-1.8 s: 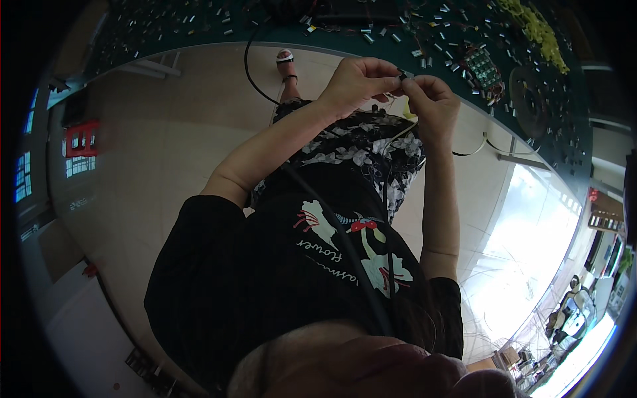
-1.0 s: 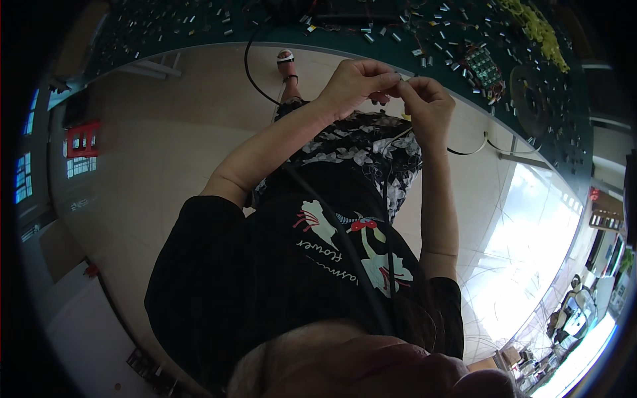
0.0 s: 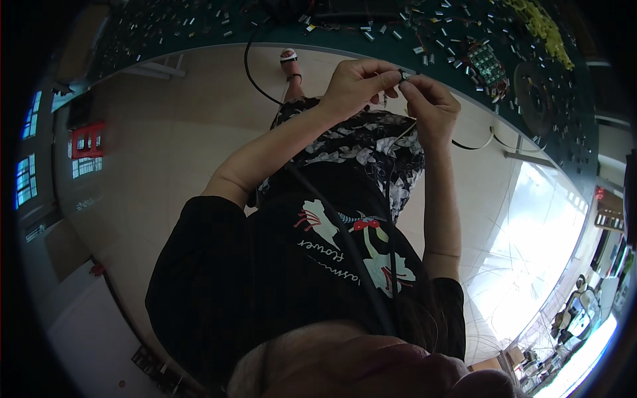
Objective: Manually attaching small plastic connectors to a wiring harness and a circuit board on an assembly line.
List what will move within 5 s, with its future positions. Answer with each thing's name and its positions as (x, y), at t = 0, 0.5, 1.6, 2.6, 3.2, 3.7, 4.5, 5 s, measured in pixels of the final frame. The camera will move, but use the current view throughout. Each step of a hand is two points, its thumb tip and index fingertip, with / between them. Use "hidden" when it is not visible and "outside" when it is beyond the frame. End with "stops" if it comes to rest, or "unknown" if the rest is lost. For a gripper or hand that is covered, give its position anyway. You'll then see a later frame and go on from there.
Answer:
black tape strip with yellow backing: (409, 128) (407, 120) (406, 86) (406, 83) (399, 96) (392, 104) (407, 141) (409, 147)
small wired component with yellow connector: (403, 76) (401, 76) (400, 73) (391, 64) (390, 60) (395, 70) (394, 78) (397, 88)
left hand: (398, 80)/(400, 75) (396, 88)/(399, 78) (394, 80)/(399, 74) (388, 66)/(393, 63) (385, 66)/(389, 63) (391, 74)/(393, 65) (392, 81)/(393, 76) (393, 84)/(396, 87)
right hand: (409, 85)/(408, 82) (407, 87)/(407, 82) (406, 83)/(412, 73) (401, 95)/(410, 79) (414, 95)/(411, 87) (401, 86)/(402, 76) (402, 86)/(401, 89) (406, 94)/(404, 97)

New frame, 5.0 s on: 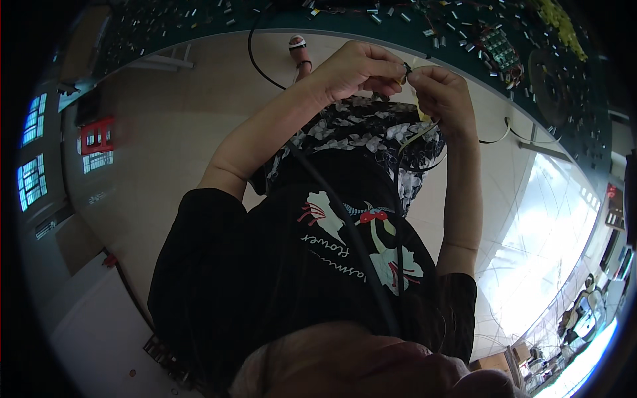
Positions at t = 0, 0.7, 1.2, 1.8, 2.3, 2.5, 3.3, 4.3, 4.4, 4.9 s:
black tape strip with yellow backing: (420, 132) (421, 135) (419, 139) (407, 144) (436, 84) (436, 80) (437, 90) (433, 120) (436, 119) (440, 116)
small wired component with yellow connector: (406, 71) (403, 78) (404, 84) (403, 91) (416, 75) (417, 70) (433, 56) (555, 41) (551, 41) (521, 34)
left hand: (401, 67)/(405, 70) (403, 78)/(402, 79) (403, 82)/(401, 85) (405, 80)/(403, 88) (410, 74)/(416, 73) (411, 75)/(417, 72) (428, 74)/(428, 71) (563, 39)/(557, 36) (558, 40)/(553, 37) (530, 34)/(527, 32)
right hand: (416, 77)/(414, 80) (411, 83)/(410, 86) (410, 92)/(411, 90) (412, 102)/(415, 104) (432, 88)/(438, 81) (428, 87)/(436, 75) (430, 96)/(438, 85) (428, 121)/(431, 116) (430, 120)/(434, 115) (436, 116)/(437, 112)

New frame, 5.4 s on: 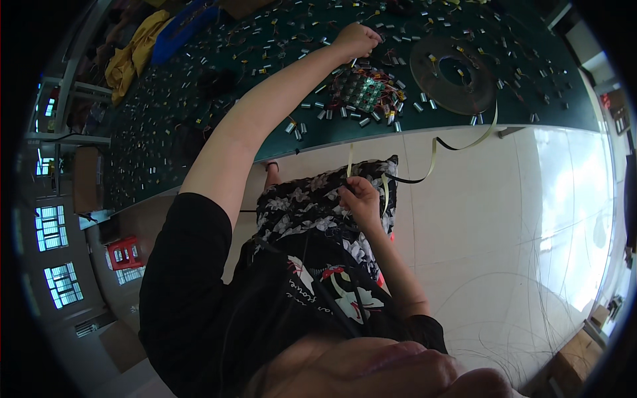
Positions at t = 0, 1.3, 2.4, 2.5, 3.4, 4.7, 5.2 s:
green circuit board with red wires: (362, 92) (362, 87) (370, 86) (369, 85) (373, 81) (373, 73) (377, 82)
black tape strip with yellow backing: (348, 186) (379, 152) (390, 143) (390, 143) (379, 142) stops
small wired component with yellow connector: hidden hidden hidden hidden (328, 92) (325, 115) (322, 118)
left hand: (379, 42)/(381, 41) (344, 110)/(336, 79) (341, 89)/(341, 68) (338, 85)/(338, 68) (336, 99)/(332, 84) (329, 103)/(329, 104) (335, 102)/(332, 102)
right hand: (343, 189)/(347, 183) (380, 90)/(391, 64) (392, 87)/(410, 66) (392, 86)/(410, 66) (393, 80)/(405, 68) (402, 80)/(414, 71) (404, 83)/(414, 72)

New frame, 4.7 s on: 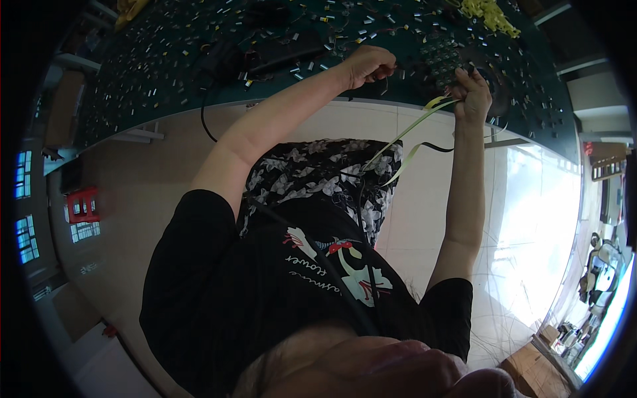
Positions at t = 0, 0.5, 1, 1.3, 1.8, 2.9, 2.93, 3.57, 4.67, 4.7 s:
green circuit board with red wires: (441, 58) (441, 66) (434, 67) stops
black tape strip with yellow backing: (423, 117) (422, 118) (419, 120) (419, 118) (395, 113) (390, 113) (390, 113) (384, 112) (389, 121) (389, 121)
small wired component with yellow connector: (386, 76) (377, 78) (380, 72) (375, 72) (371, 71) (367, 76) (367, 76) hidden (364, 76) (365, 75)
right hand: (459, 72)/(468, 69) (458, 74)/(467, 70) (448, 76)/(456, 73) (449, 77)/(466, 73) (402, 74)/(416, 63) (401, 75)/(419, 69) (400, 76)/(419, 69) (396, 75)/(413, 70) (398, 82)/(417, 73) (398, 82)/(417, 73)

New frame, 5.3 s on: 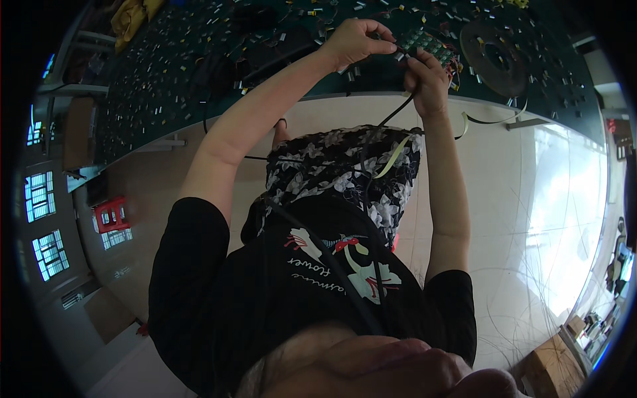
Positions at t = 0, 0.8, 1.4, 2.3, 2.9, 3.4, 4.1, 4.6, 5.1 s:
black tape strip with yellow backing: (400, 107) (387, 109) (384, 108) (388, 110) (390, 109) (399, 116) (401, 92) (386, 94) (387, 102)
small wired component with yellow connector: (353, 69) (364, 64) (356, 63) (356, 69) (377, 57) (375, 50) (355, 63) (362, 87) (363, 109)
left hand: (394, 49)/(393, 42) (393, 45)/(393, 40) (388, 46)/(390, 40) (389, 45)/(388, 35) (381, 35)/(379, 27) (373, 47)/(391, 40) (351, 55)/(366, 43) (335, 67)/(344, 53) (347, 99)/(352, 100)
right hand: (415, 59)/(414, 50) (392, 69)/(421, 57) (394, 65)/(419, 59) (401, 63)/(417, 57) (405, 65)/(417, 62) (412, 79)/(426, 68) (382, 97)/(406, 78) (369, 98)/(390, 83) (379, 114)/(388, 89)

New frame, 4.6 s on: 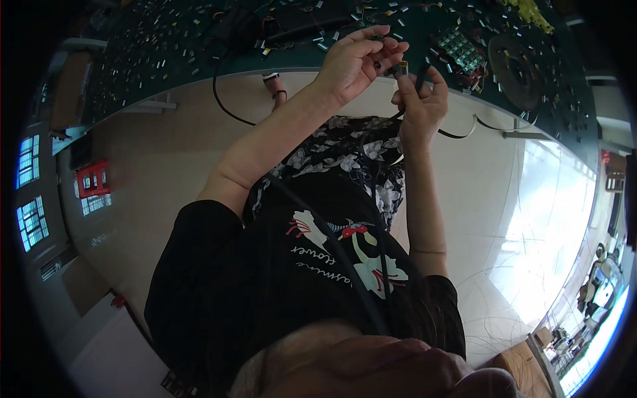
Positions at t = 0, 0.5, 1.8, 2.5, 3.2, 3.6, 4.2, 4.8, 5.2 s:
black tape strip with yellow backing: (421, 80) (421, 88) (397, 112) (396, 106) (382, 96) (377, 101) (378, 108) (370, 98) (365, 97)
small wired component with yellow connector: (400, 68) (398, 89) (377, 100) (386, 121) (373, 92) (368, 89) (373, 108) (364, 90) (362, 91)
left hand: (380, 42)/(390, 31) (384, 76)/(387, 78) (371, 103)/(378, 99) (379, 122)/(387, 121) (366, 96)/(373, 92) (362, 95)/(368, 91) (366, 111)/(374, 110) (357, 94)/(363, 89) (357, 95)/(363, 86)
right hand: (405, 79)/(424, 70) (412, 97)/(424, 75) (413, 76)/(407, 72) (421, 78)/(415, 71) (382, 105)/(389, 91) (372, 113)/(382, 96) (375, 120)/(382, 87) (373, 102)/(375, 103) (368, 98)/(369, 101)

